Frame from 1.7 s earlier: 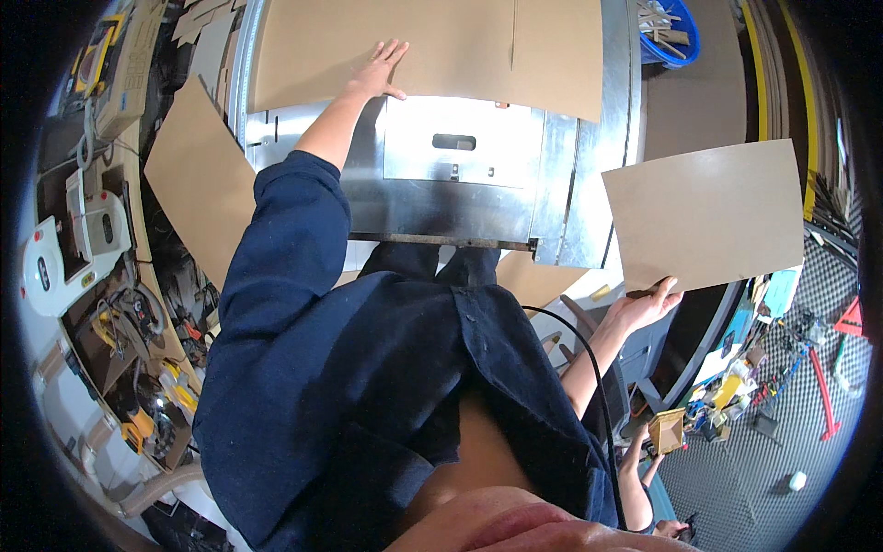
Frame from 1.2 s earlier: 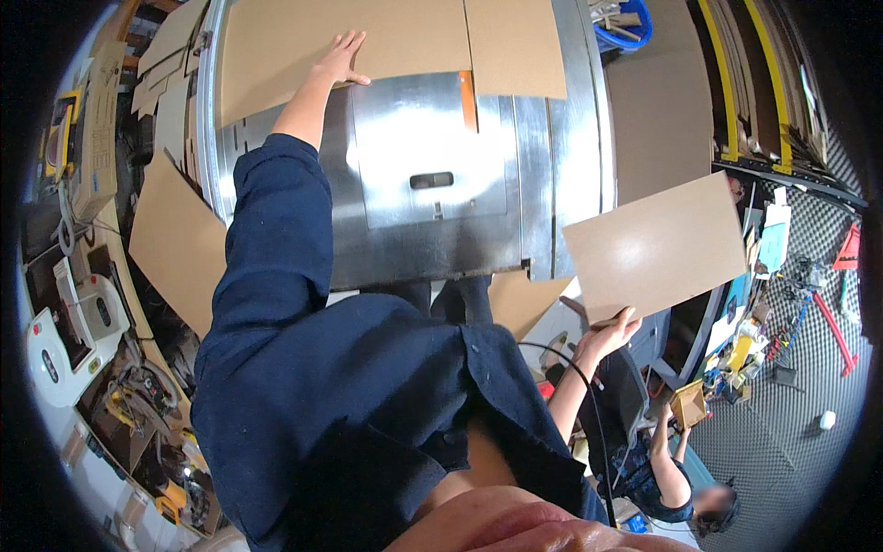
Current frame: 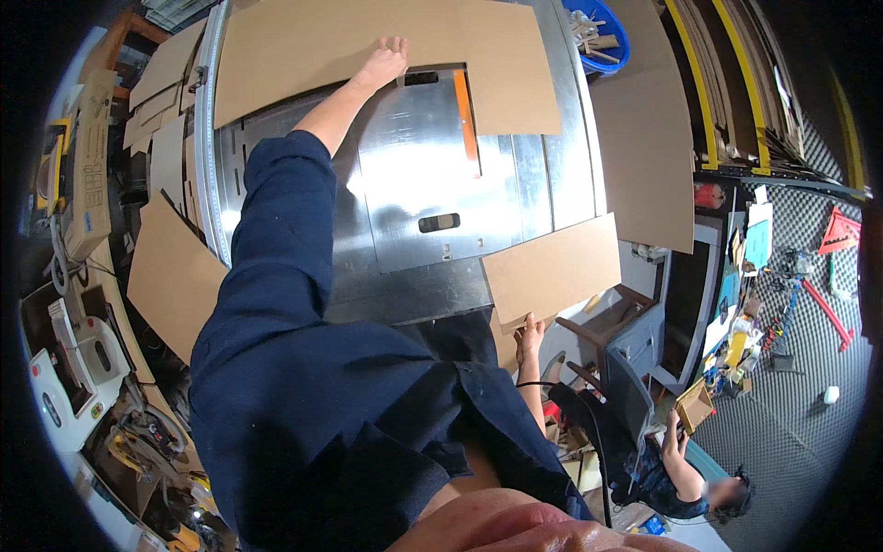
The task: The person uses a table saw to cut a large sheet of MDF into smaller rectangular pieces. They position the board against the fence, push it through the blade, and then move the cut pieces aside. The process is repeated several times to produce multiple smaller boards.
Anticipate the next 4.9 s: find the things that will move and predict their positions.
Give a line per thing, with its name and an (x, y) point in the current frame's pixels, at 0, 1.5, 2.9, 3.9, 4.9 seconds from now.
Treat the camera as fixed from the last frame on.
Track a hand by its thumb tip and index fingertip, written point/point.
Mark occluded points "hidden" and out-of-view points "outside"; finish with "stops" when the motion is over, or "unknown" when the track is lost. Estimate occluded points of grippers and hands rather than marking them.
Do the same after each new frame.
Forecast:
large MDF sheet: (338, 48) (244, 293) (349, 451) (424, 472) (406, 472)
large MDF sheet: (172, 273) (131, 278) hidden hidden hidden
left hand: (401, 62)/(403, 37) (180, 342)/(178, 345) (425, 499)/(425, 490) (473, 482)/(477, 472) (444, 448)/(449, 449)
right hand: (531, 314)/(529, 316) (290, 315)/(300, 304) (363, 452)/(358, 437) (396, 489)/(388, 478) (468, 380)/(473, 372)

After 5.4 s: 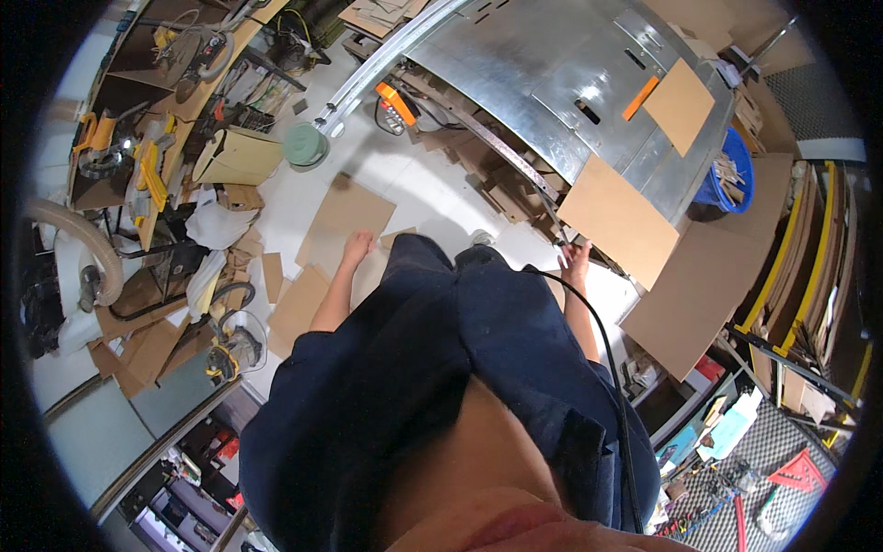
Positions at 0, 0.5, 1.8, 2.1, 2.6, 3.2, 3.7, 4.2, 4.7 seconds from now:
small rectangular MDF piece: (620, 219) (612, 219) (547, 219) (558, 241) (562, 257) (549, 257) (556, 267) (632, 305) (650, 312)
aluminium saw fence with ruler: (382, 61) (380, 55) (423, 40) (400, 69) (406, 82) (436, 30) (441, 20) outside outside
left hand: (368, 233)/(371, 240) (327, 116)/(328, 118) (365, 89)/(367, 102) (360, 77)/(372, 97) (381, 104)/(385, 118) (371, 98)/(380, 106) (356, 94)/(357, 103) (585, 216)/(595, 206) (676, 171)/(676, 139)
right hand: (588, 242)/(569, 245) (590, 229)/(577, 224) (519, 244)/(516, 243) (530, 264)/(519, 260) (534, 275)/(522, 275) (519, 272)/(512, 278) (529, 292)/(521, 296) (603, 332)/(595, 330) (628, 344)/(619, 343)

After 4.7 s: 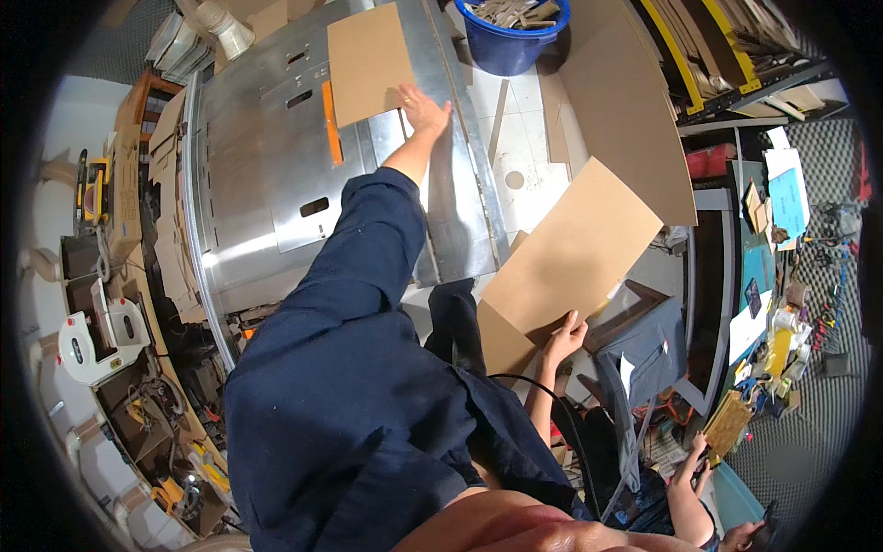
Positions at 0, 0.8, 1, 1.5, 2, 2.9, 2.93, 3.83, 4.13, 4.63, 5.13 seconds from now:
small rectangular MDF piece: (574, 251) (525, 220) (492, 206) (470, 186) (470, 263) (429, 408) (428, 408) (512, 286) stops
small rectangular MDF piece: (371, 63) (451, 171) (434, 164) (434, 133) (450, 202) (387, 404) (387, 404) hidden hidden hidden hidden
left hand: (448, 104)/(408, 85) (454, 258)/(443, 230) (428, 219)/(389, 203) (434, 234)/(409, 220) (420, 280)/(415, 257) (409, 389)/(405, 376) (411, 390)/(404, 378) (418, 369)/(416, 362) (415, 344)/(412, 340) (453, 329)/(448, 323) (488, 312)/(488, 311)
right hand: (576, 312)/(567, 318) (550, 265)/(548, 272) (516, 249)/(522, 255) (480, 245)/(510, 232) (485, 305)/(482, 308) (422, 431)/(419, 422) (421, 432)/(418, 422) (476, 455)/(473, 450) outside outside outside

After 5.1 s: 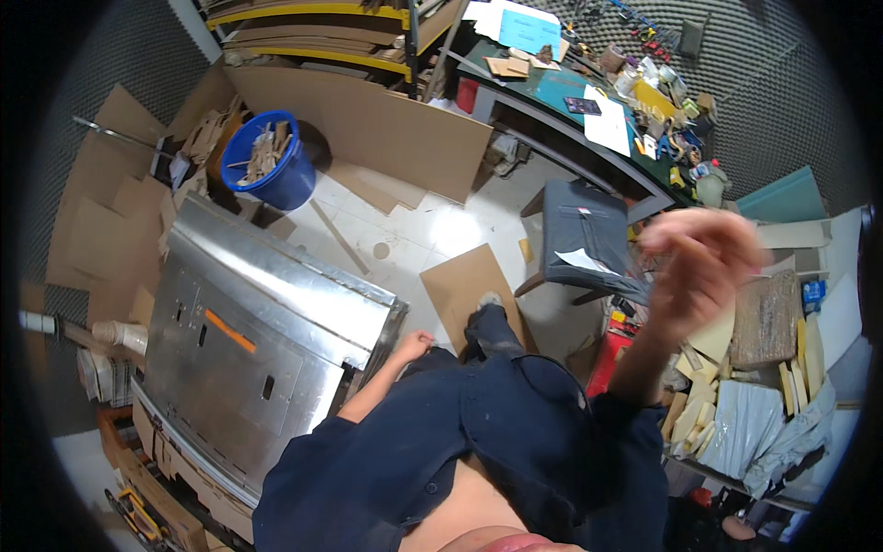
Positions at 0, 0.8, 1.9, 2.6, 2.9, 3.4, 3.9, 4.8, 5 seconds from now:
aluminium saw fence with ruler: (186, 451) (186, 451) (186, 451) (186, 451) (186, 451) (186, 451) (278, 521) stops
left hand: (429, 339)/(430, 339) (438, 248)/(434, 250) (483, 303)/(479, 302) (450, 369)/(452, 368) (415, 425)/(415, 422) (320, 525)/(323, 523) (279, 512)/(273, 508) (284, 517)/(275, 509) (284, 517)/(275, 510)
right hand: (665, 271)/(682, 249) (551, 311)/(550, 315) (566, 374)/(561, 376) (548, 313)/(548, 317) (479, 333)/(481, 336) (353, 453)/(357, 448) (321, 522)/(324, 505) (328, 536)/(333, 523) (329, 538)/(332, 523)

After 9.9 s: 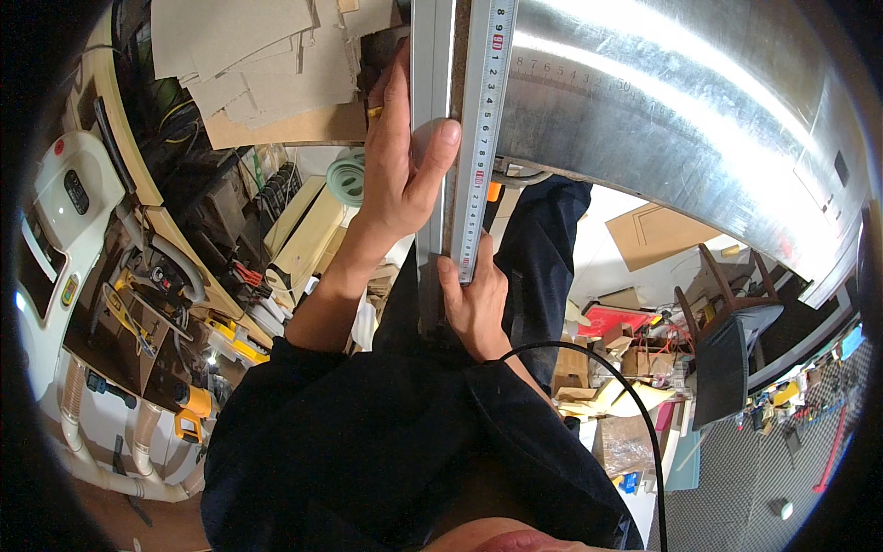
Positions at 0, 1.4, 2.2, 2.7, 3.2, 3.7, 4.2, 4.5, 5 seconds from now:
left hand: (452, 132)/(415, 60) (455, 134)/(416, 57) (469, 138)/(427, 55) (463, 136)/(424, 58) (466, 136)/(424, 55) (469, 136)/(427, 53) (471, 136)/(429, 55) stops
right hand: (439, 258)/(475, 226) (440, 258)/(495, 208) (447, 259)/(503, 210) (444, 259)/(500, 210) (444, 260)/(499, 209) (445, 260)/(501, 210) (449, 259)/(497, 211) (447, 251)/(490, 206) (448, 248)/(485, 212)

